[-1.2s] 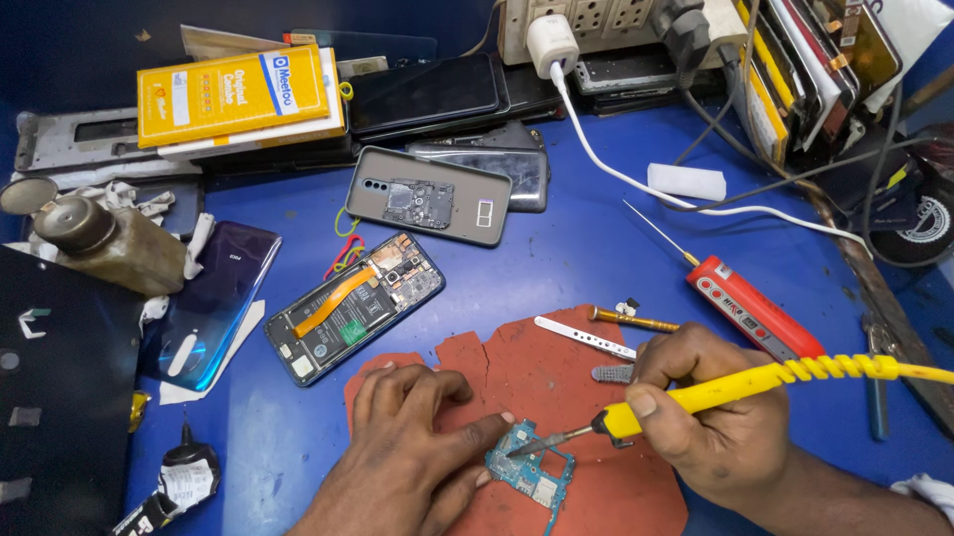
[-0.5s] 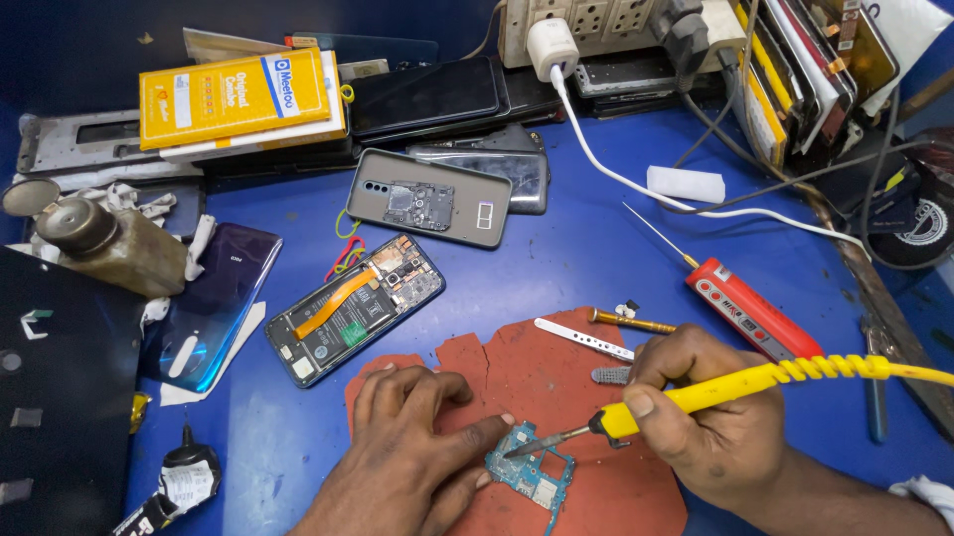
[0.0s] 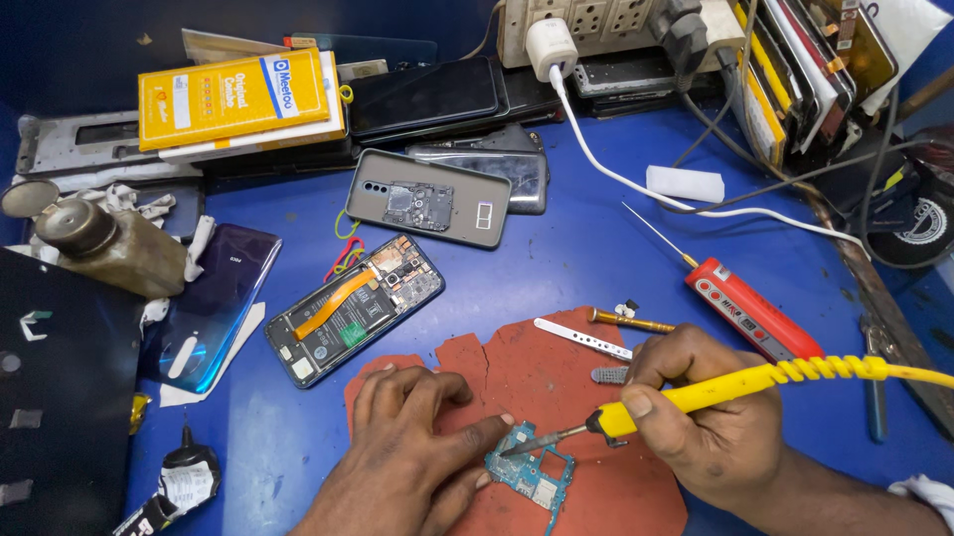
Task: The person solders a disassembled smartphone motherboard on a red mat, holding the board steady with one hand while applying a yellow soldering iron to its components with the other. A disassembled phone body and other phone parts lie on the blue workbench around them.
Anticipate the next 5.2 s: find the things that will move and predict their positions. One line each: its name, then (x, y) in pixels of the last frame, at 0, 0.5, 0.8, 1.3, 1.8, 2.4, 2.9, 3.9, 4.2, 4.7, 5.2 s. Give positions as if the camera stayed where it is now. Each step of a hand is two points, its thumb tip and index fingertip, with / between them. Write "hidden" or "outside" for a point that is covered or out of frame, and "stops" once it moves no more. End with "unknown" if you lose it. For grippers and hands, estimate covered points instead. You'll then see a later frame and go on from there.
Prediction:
yellow soldering iron: (668, 404) (662, 407) (659, 411) (656, 415) (655, 419) (659, 412) (657, 412) (660, 416) stops
right hand: (633, 393)/(645, 398) (632, 397)/(641, 401) (626, 404)/(637, 405) (625, 407)/(635, 410) (622, 409)/(637, 414) (627, 404)/(639, 404) (625, 406)/(638, 408) (628, 409)/(640, 412) (628, 410)/(643, 415) (631, 405)/(647, 413) (635, 405)/(651, 413)

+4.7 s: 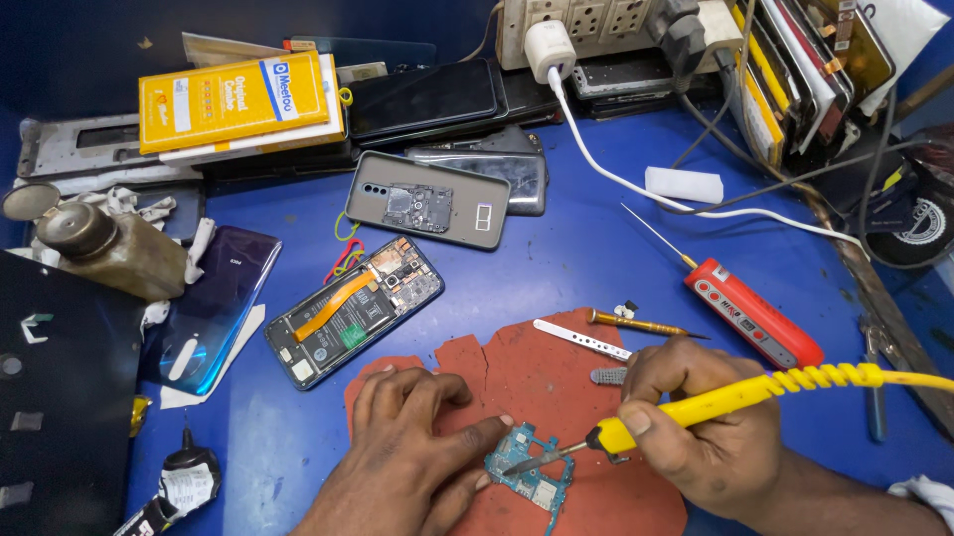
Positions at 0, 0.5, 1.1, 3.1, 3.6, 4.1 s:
yellow soldering iron: (663, 418) (665, 418) (668, 410) (668, 275) (673, 283) (677, 282)
right hand: (630, 406)/(646, 414) (634, 406)/(650, 414) (635, 397)/(646, 408) (651, 248)/(695, 253) (652, 246)/(687, 240) (657, 245)/(689, 237)

